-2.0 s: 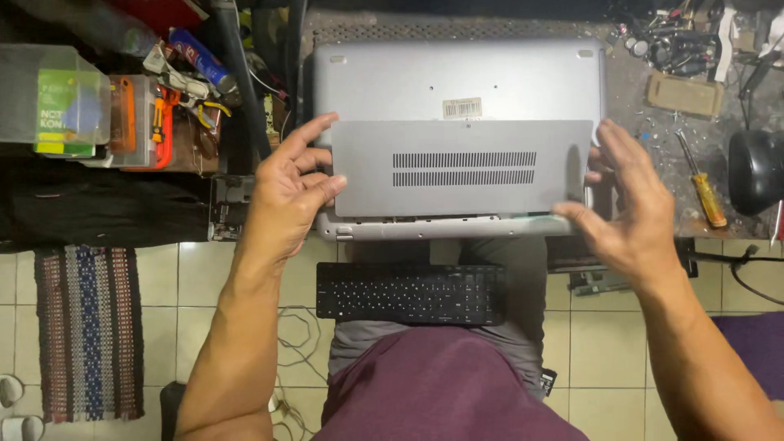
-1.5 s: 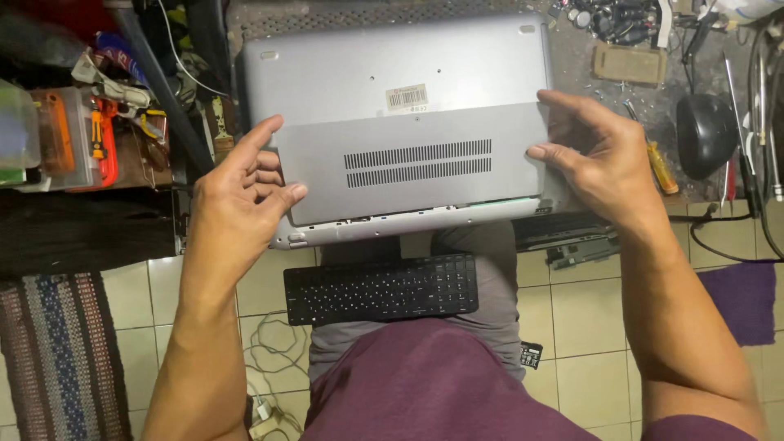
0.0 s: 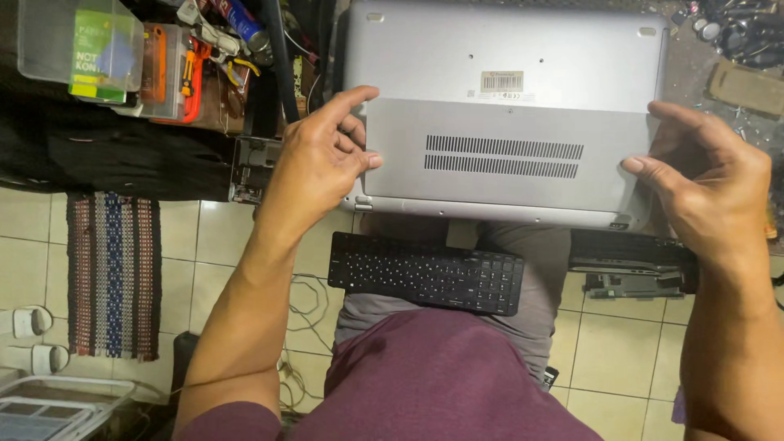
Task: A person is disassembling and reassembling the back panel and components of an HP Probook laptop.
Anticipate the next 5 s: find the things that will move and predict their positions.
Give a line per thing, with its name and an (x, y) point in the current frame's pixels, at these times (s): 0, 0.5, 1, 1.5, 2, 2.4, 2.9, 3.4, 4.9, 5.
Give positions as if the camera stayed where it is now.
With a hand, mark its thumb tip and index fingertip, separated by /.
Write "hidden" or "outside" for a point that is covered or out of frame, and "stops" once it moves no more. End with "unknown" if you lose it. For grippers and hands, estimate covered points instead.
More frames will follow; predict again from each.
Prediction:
left hand: (379, 161)/(378, 93) (403, 177)/(388, 90) (411, 186)/(391, 99) (400, 173)/(402, 113) (485, 172)/(490, 110) (461, 168)/(460, 109) (455, 164)/(450, 111) (453, 163)/(445, 113) (390, 206)/(368, 141) (391, 204)/(368, 140)
right hand: (625, 159)/(654, 107) (618, 164)/(647, 108) (606, 178)/(635, 117) (601, 187)/(610, 139) (508, 154)/(508, 112) (560, 163)/(573, 120) (549, 155)/(557, 115) (521, 152)/(520, 113) (395, 163)/(381, 124) (398, 167)/(382, 126)

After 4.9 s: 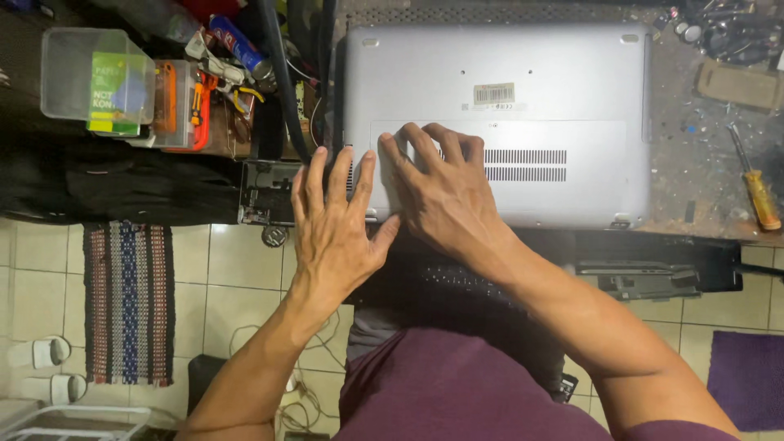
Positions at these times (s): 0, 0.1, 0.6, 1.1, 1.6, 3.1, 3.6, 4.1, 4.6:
silver vented access panel: (500, 165) (500, 164) (493, 159) (489, 162) (484, 162) (495, 161) stops
left hand: (395, 215)/(371, 153) (396, 213)/(371, 152) (388, 209)/(378, 159) (578, 186)/(576, 127) (590, 182)/(633, 137) (486, 171)/(490, 120) (491, 175)/(498, 113) (488, 177)/(491, 113) (573, 132)/(591, 81)
right hand: (397, 173)/(382, 136) (400, 176)/(383, 138) (487, 202)/(481, 165) (618, 156)/(625, 121) (630, 182)/(630, 152) (506, 159)/(502, 121) outside outside outside

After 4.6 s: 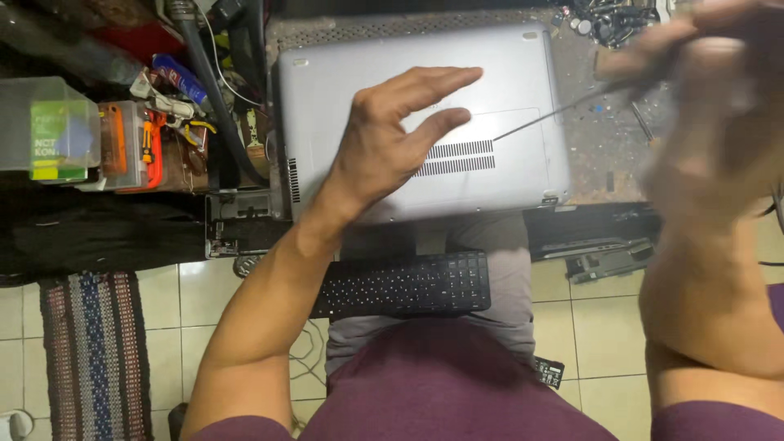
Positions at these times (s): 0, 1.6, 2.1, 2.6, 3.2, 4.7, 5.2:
long black-handled screwdriver: (610, 88) (446, 53) (456, 47) (688, 117) outside (759, 136) (764, 139)
left hand: (469, 119)/(475, 74) (454, 84)/(450, 89) (401, 118)/(412, 67) (416, 180)/(401, 127) (516, 188)/(522, 132) (521, 186)/(507, 130) (327, 119)/(287, 81)

